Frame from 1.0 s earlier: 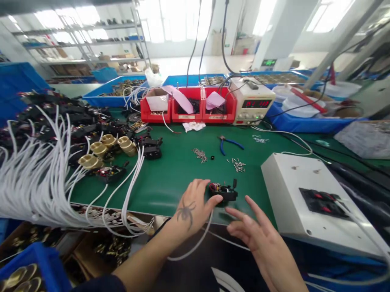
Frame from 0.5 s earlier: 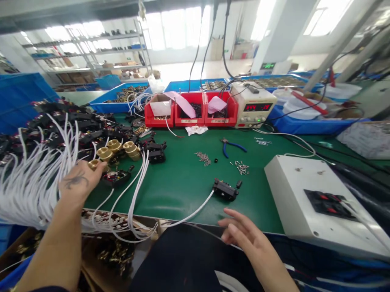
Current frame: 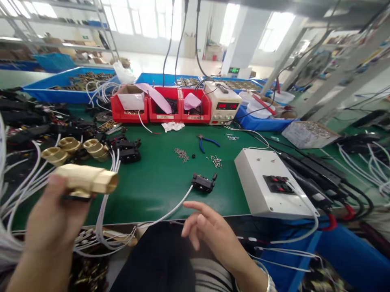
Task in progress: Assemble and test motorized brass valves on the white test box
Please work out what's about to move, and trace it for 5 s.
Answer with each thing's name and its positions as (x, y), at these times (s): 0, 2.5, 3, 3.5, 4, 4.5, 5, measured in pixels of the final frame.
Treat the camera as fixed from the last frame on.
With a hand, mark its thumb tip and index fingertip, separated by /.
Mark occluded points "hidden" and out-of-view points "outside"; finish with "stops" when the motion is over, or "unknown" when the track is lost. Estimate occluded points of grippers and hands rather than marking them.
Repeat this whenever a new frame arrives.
black valve actuator with white cable: (204, 183) hidden hidden (215, 184) (214, 195) (213, 194) (207, 189)
brass valve body: hidden hidden hidden (226, 212) (217, 225) (218, 229) (215, 225)

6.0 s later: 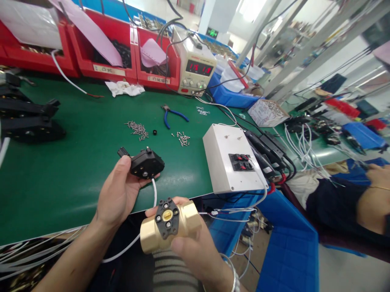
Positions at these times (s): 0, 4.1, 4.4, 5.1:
black valve actuator with white cable: (145, 164) hidden hidden (184, 195)
brass valve body: (170, 226) hidden (181, 225) (183, 224)

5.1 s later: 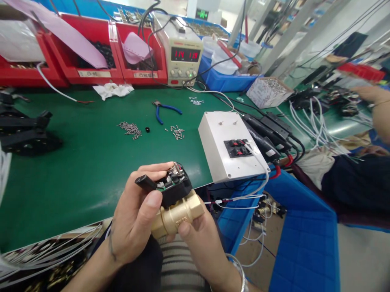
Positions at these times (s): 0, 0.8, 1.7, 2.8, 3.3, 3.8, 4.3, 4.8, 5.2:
black valve actuator with white cable: (172, 187) (173, 174) (159, 156) (157, 159) (162, 158) (160, 158) (153, 159) (151, 159) (157, 159)
brass valve body: (177, 215) (182, 206) (167, 171) (169, 176) stops
small silver screw: hidden hidden hidden hidden hidden (159, 128) (159, 163) hidden hidden
left hand: (158, 188)/(167, 176) (176, 239)/(163, 164) (160, 170)/(164, 155) (165, 179)/(165, 156) (164, 182)/(165, 157) (163, 178)/(165, 157) (164, 180)/(165, 155) (162, 177)/(164, 158) (162, 177)/(165, 157)
right hand: (176, 225)/(173, 196) (193, 209)/(172, 199) (166, 129)/(162, 128) (169, 159)/(168, 163) (177, 121)/(173, 118) (158, 124)/(155, 128) (163, 158)/(160, 164) (164, 160)/(162, 164) (166, 127)/(163, 126)

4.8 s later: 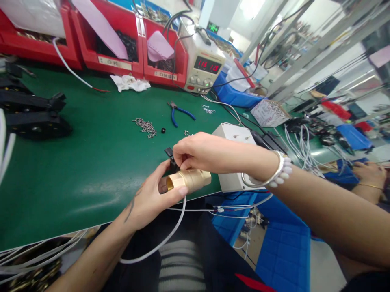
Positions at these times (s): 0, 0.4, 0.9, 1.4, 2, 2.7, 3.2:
black valve actuator with white cable: (174, 163) (181, 164) (180, 163) (165, 168) (165, 167) (160, 172) hidden
brass valve body: (189, 181) (190, 182) (189, 181) (170, 152) (169, 147) (151, 159) hidden
small silver screw: hidden hidden (185, 134) (172, 169) (173, 166) hidden hidden
left hand: (189, 184)/(183, 163) (191, 185)/(184, 162) (190, 184)/(186, 162) (160, 146)/(174, 142) (154, 141)/(171, 132) (147, 155)/(153, 143) unknown
right hand: (185, 165)/(185, 169) (185, 131)/(181, 129) (189, 133)/(185, 134) (183, 170)/(173, 171) (176, 166)/(171, 168) (165, 175)/(159, 168) (173, 131)/(167, 131)

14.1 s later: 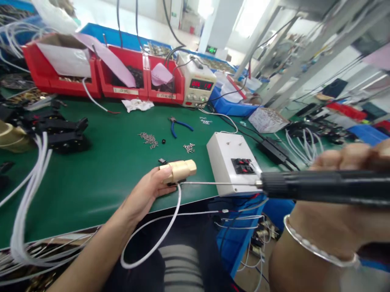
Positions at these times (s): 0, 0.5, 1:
black valve actuator with white cable: (170, 178) (184, 175) (191, 170)
brass valve body: (179, 171) (179, 194) (191, 192)
left hand: (173, 164)/(179, 163) (180, 186)/(186, 165) (199, 176)/(184, 159)

